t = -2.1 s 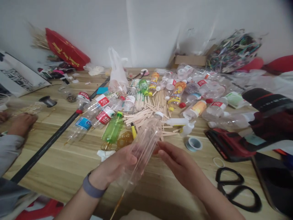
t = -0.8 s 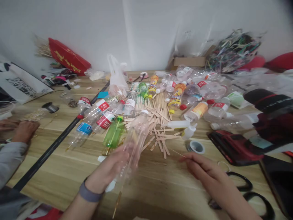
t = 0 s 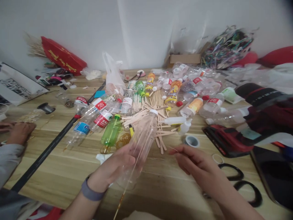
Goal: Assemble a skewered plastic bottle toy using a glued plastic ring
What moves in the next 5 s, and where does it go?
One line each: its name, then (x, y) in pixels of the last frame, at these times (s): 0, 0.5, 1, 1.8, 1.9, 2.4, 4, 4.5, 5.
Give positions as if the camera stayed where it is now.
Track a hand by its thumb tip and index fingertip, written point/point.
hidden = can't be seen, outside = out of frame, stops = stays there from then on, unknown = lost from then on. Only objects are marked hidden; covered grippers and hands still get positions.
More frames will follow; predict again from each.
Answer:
clear plastic bottle with skewer: (141, 147) (132, 136) (130, 130) (125, 136) stops
black scissors: (234, 183) (234, 183) (234, 183) (234, 183) (234, 183) (234, 183) (233, 191) (224, 193) (212, 195)
thin pale string: (173, 149) (187, 156) (183, 164) (171, 178) (164, 176) (178, 155) (169, 166) (173, 164) (177, 165)
left hand: (137, 161)/(144, 153) (138, 147)/(135, 140) (137, 141)/(129, 128) (163, 182)/(164, 190) (153, 179)/(152, 187) (168, 178)/(168, 165) (163, 168)/(164, 176) (168, 168)/(171, 173) (174, 168)/(174, 174)
right hand: (174, 152)/(166, 154) (196, 164)/(189, 164) (203, 199)/(198, 208) (189, 185)/(177, 185) (183, 179)/(174, 180) (162, 179)/(161, 178) (256, 197)/(221, 173) unknown

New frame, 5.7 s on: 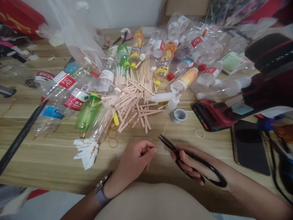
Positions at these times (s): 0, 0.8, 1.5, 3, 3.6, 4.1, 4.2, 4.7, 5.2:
black scissors: (192, 160) (185, 154) (200, 155) stops
small white plastic ring: (200, 133) (200, 133) (200, 133) (152, 140) (154, 143) (153, 143) (154, 143) (153, 144) (153, 148)
left hand: (156, 149)/(155, 155) (155, 149)/(154, 155) (154, 148)/(153, 153) (151, 141)/(153, 144) (154, 148)/(155, 153) (153, 149)/(155, 153) (154, 149)/(155, 154) (153, 150)/(155, 153) (152, 152)/(155, 147)
right hand: (176, 151)/(174, 162) (168, 147)/(173, 157) (204, 147)/(201, 143) (155, 144)/(152, 149) (156, 142)/(156, 146) (155, 144)/(156, 149) (157, 145)/(157, 150) (156, 144)/(157, 151) (157, 148)/(153, 151)

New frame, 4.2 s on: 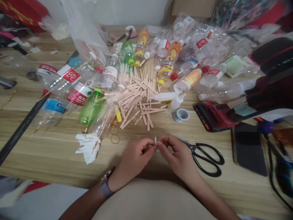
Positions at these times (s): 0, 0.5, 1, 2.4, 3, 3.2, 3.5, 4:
small white plastic ring: (156, 141) (155, 142) (154, 146) (154, 147) (154, 145) (154, 144) (152, 143) hidden
left hand: (156, 146)/(157, 151) (156, 147)/(157, 150) (155, 149)/(157, 145) (154, 144)/(153, 148) (154, 145)/(152, 152) stops
right hand: (159, 142)/(159, 147) (159, 142)/(159, 148) (160, 145)/(156, 148) (155, 144)/(151, 145) (158, 148)/(155, 150) (156, 146)/(153, 147) (155, 146)/(152, 143) (156, 146)/(153, 147)

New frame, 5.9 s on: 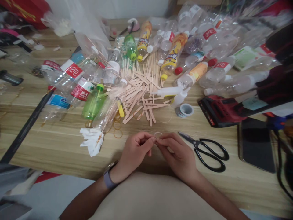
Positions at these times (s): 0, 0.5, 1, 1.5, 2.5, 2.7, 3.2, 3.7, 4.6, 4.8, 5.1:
small white plastic ring: (158, 136) (154, 140) (157, 139) (156, 142) (156, 147) (154, 148) (154, 146) (155, 149) (153, 148) (153, 146) (155, 148)
left hand: (155, 138)/(156, 143) (153, 139)/(153, 144) (155, 143)/(155, 148) (153, 142)/(152, 148) (151, 143)/(154, 144) (152, 143)/(156, 143) (151, 142)/(153, 147) (153, 143)/(155, 145) (153, 138)/(152, 144) (153, 139)/(152, 144) (154, 141)/(153, 145)

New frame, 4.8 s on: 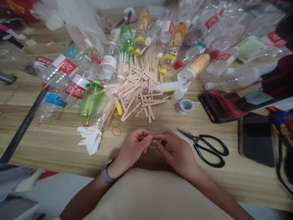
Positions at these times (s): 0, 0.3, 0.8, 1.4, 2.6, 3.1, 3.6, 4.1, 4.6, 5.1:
small white plastic ring: (152, 144) (154, 146) (154, 139) (155, 144) (155, 138) (156, 140) (153, 136) (154, 137) (155, 137) (157, 138)
right hand: (156, 139)/(153, 142) (157, 141)/(155, 147) (159, 138)/(157, 141) (157, 138)/(155, 139) (158, 137)/(156, 139) (160, 138)/(158, 139) (159, 138)/(156, 139) (159, 140)/(158, 142) (158, 139)/(156, 140) (165, 138)/(164, 145)

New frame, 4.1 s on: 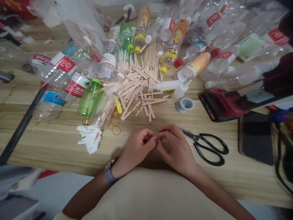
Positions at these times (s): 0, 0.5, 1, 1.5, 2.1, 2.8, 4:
small white plastic ring: (154, 135) (156, 136) (157, 137) (155, 137) (159, 137) (158, 146) (158, 140)
right hand: (159, 139)/(158, 141) (159, 138)/(156, 139) (165, 137)/(165, 144) (158, 137)/(157, 137) (163, 134)/(167, 139) (164, 136)/(166, 141) (164, 133)/(165, 137)

